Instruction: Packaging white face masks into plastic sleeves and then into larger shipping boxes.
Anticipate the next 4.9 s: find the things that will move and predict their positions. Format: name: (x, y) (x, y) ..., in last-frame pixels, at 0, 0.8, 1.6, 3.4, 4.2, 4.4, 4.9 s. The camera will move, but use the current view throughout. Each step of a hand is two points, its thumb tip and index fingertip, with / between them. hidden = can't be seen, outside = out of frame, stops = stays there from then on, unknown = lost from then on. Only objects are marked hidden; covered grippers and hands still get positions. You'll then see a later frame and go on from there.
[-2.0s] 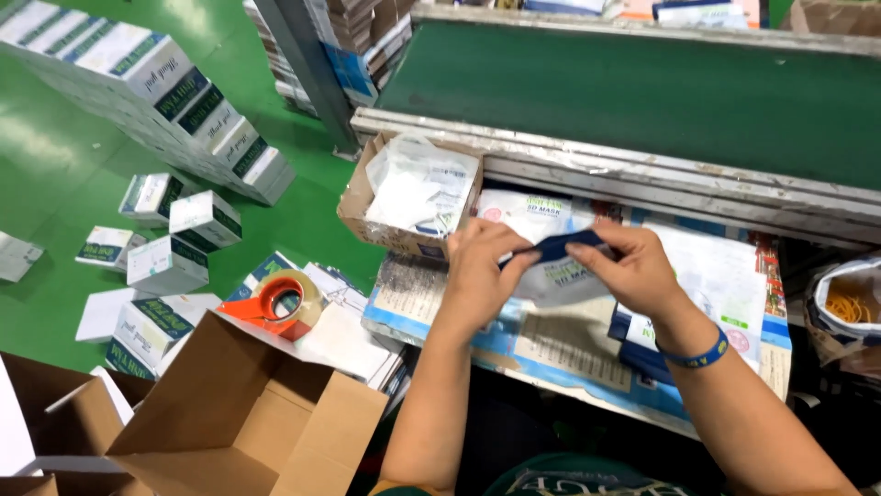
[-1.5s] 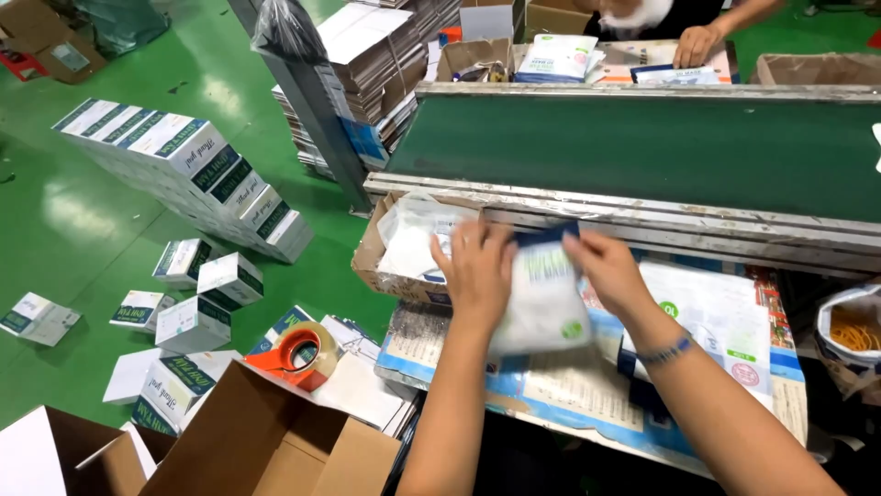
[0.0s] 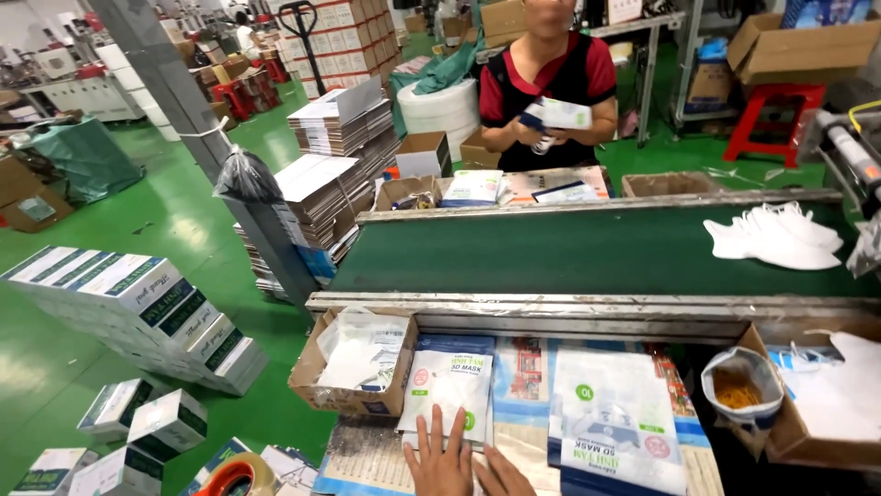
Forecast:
stack of white face masks: (771, 238) (771, 238) (691, 257) (570, 456) (521, 495) (521, 492) outside
left hand: (467, 442)/(461, 406) (444, 441)/(431, 421) (465, 445)/(444, 430) (542, 482)/(527, 393) outside/(509, 457) outside/(517, 462) outside
right hand: (484, 478)/(481, 460) (480, 473)/(478, 448) (705, 279)/(742, 267) (604, 354)/(600, 329) outside/(547, 469) outside/(529, 471) outside

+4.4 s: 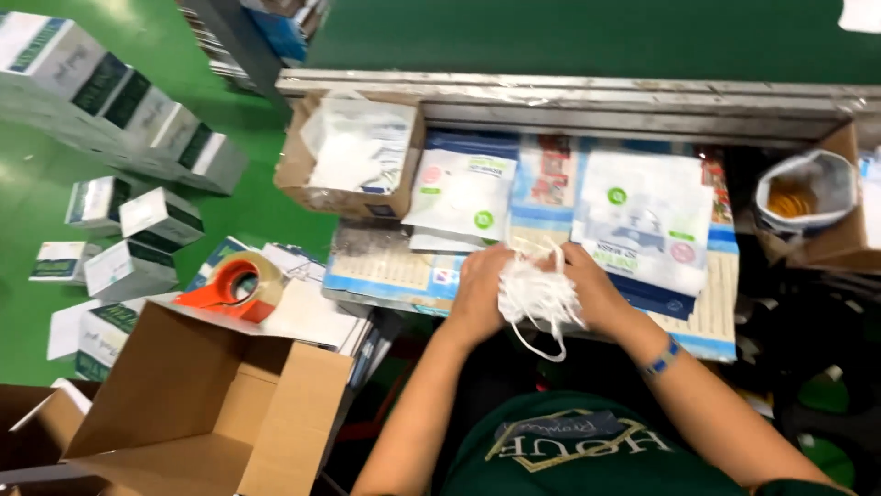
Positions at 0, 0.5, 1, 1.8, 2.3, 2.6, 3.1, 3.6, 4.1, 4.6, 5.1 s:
stack of white face masks: (537, 293) (575, 314) (617, 385) (598, 326) (547, 303) (543, 292) (593, 325) (587, 310) hidden hidden hidden
printed plastic mask pouch: (641, 234) (641, 234) (647, 236) (638, 260) (649, 274) (644, 264) (657, 262) (683, 282) (612, 325) (607, 355) (463, 192)
left hand: (531, 299)/(521, 260) (539, 329)/(535, 298) (607, 390)/(603, 371) (577, 321)/(593, 298) (556, 286)/(558, 279) (566, 299)/(573, 287) (568, 322)/(586, 291) (574, 292)/(584, 276) (598, 344)/(616, 320) (577, 335)/(567, 289) (492, 164)/(476, 124)
right hand: (539, 305)/(531, 268) (575, 355)/(566, 327) (631, 313)/(632, 302) (643, 299)/(616, 282) (574, 323)/(571, 281) (583, 316)/(580, 272) (658, 298)/(646, 265) (627, 293)/(620, 267) (583, 379)/(563, 357) (600, 329)/(590, 323) (502, 163)/(514, 136)

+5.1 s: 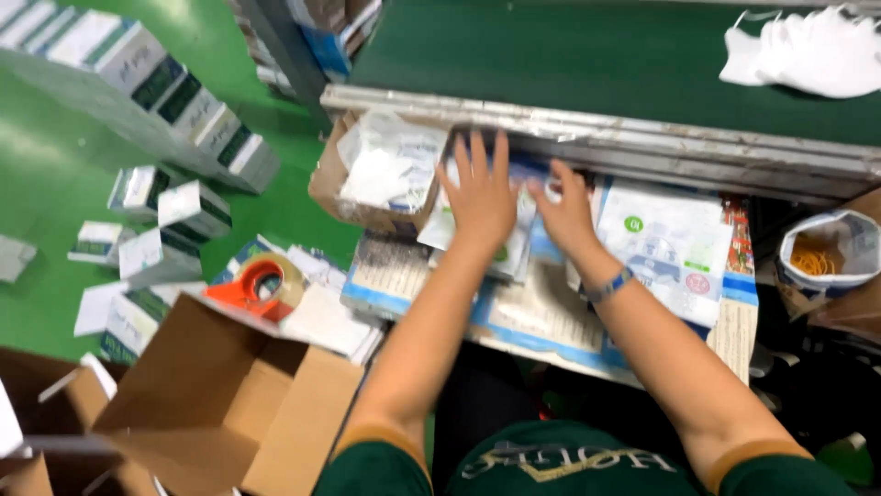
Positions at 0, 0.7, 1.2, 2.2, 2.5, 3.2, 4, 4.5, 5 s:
stack of white face masks: (805, 52) (744, 34) (718, 49) (625, 337) (595, 320) (639, 404) (620, 338) (592, 314) hidden
printed plastic mask pouch: (663, 255) (663, 255) (663, 255) (663, 255) (663, 258) (664, 257) (714, 316) (659, 301) (634, 428)
left hand: (519, 190)/(508, 150) (610, 113)/(583, 87) (654, 122)/(627, 70) (573, 362)/(579, 308) (550, 328)/(545, 307) (615, 402)/(622, 385) (596, 325)/(610, 303) (592, 328)/(602, 316) (590, 421)/(597, 413)
right hand: (529, 189)/(543, 165) (729, 91)/(768, 76) (687, 108)/(707, 78) (580, 385)/(574, 340) (649, 334)/(645, 316) (653, 311)/(660, 309) (648, 313)/(644, 298) (606, 337)/(613, 293) (614, 412)/(599, 388)

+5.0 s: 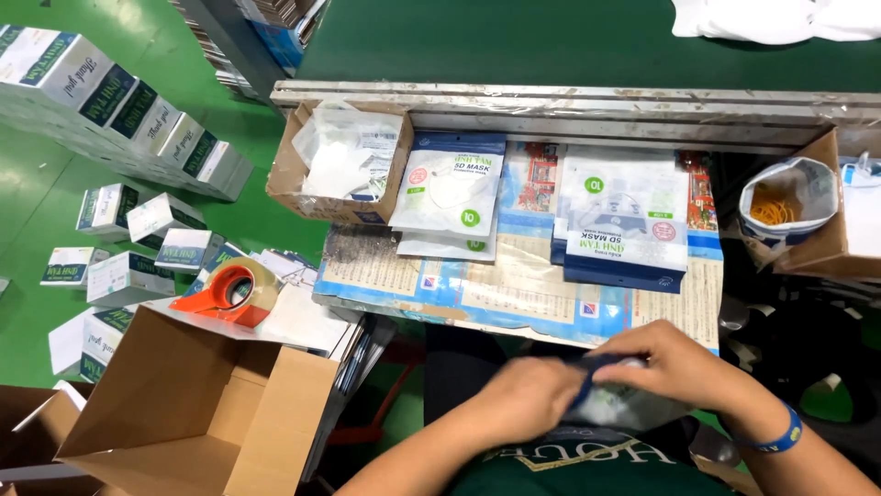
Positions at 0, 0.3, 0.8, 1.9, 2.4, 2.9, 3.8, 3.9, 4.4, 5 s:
printed plastic mask pouch: (622, 393) (593, 359) (458, 169) (455, 181) stops
stack of white face masks: (743, 19) (743, 19) (743, 19) outside outside (568, 308) (551, 310) (590, 340) (615, 377) (569, 306)
printed plastic mask pouch: (626, 220) (626, 220) (626, 220) (626, 220) (626, 220) (626, 220) (626, 221) (628, 238) (623, 236) (666, 263)
left hand: (580, 391)/(585, 382) (550, 339)/(551, 330) (481, 179)/(464, 139) (632, 1)/outside (601, 107)/(573, 48) (532, 308)/(524, 253) (529, 310)/(515, 291) (557, 328)/(550, 289) (597, 378)/(596, 356) (581, 282)/(580, 272)
right hand: (602, 379)/(585, 357) (593, 336)/(584, 328) (496, 148)/(511, 122) (647, 28)/(661, 20) (676, 84)/(632, 82) (566, 323)/(554, 294) (637, 277)/(628, 260) (630, 295)/(623, 270) (612, 285)/(600, 265) (603, 293)/(600, 266)

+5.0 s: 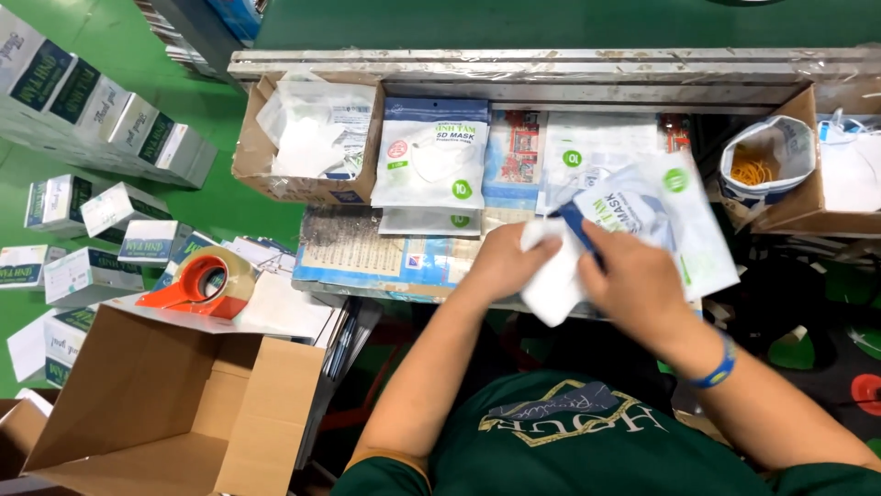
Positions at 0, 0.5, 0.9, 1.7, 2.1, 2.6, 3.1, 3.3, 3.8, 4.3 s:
printed plastic mask pouch: (647, 227) (582, 255) (593, 351) (431, 160) (445, 188) (463, 213) (388, 280) (283, 358) (168, 391) (195, 383)
left hand: (561, 252)/(561, 242) (553, 280)/(568, 267) (554, 358)/(554, 347) (429, 155)/(407, 125) (438, 196)/(376, 142) (450, 241)/(391, 190) (385, 308)/(341, 251) (260, 379)/(219, 320) (142, 404)/(151, 386) (176, 368)/(131, 344)
right hand: (584, 261)/(581, 234) (560, 288)/(553, 244) (578, 347)/(563, 326) (453, 126)/(469, 129) (456, 180)/(458, 153) (487, 231)/(474, 202) (440, 336)/(387, 241) (413, 404)/(326, 261) (443, 295)/(417, 273) (463, 304)/(439, 290)

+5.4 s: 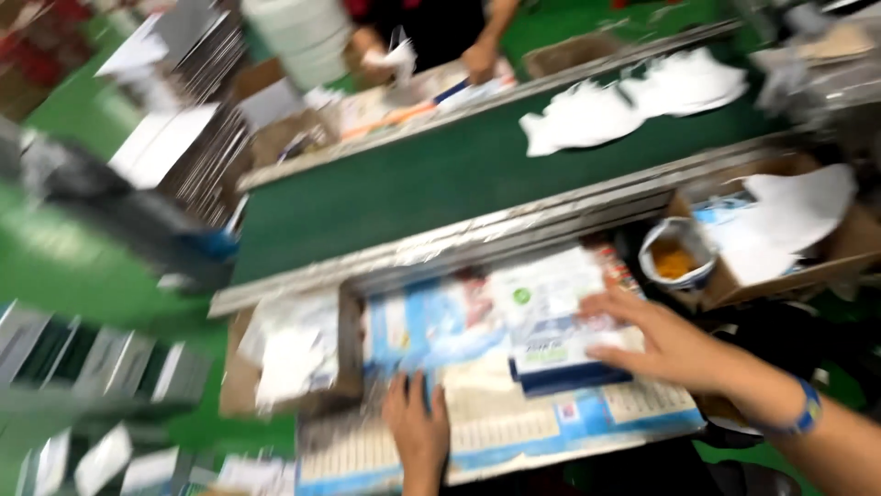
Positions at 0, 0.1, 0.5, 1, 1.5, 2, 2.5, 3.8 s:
stack of white face masks: (581, 118) (581, 118) (532, 134) (452, 168) (492, 352) (486, 415) (518, 426) (540, 422)
printed plastic mask pouch: (557, 320) (557, 320) (557, 320) (557, 320) (557, 320) (557, 320) (557, 320) (603, 353)
left hand: (438, 389)/(418, 370) (441, 386)/(420, 370) (435, 370)/(417, 351) (458, 181)/(422, 178) (477, 375)/(446, 316) (486, 425)/(458, 380) (506, 456)/(493, 409) (534, 410)/(532, 393)
right hand: (589, 348)/(573, 313) (594, 277)/(590, 234) (543, 162)/(563, 137) (473, 204)/(478, 185) (520, 367)/(496, 333) (495, 427)/(476, 381) (537, 469)/(518, 428) (566, 403)/(548, 372)

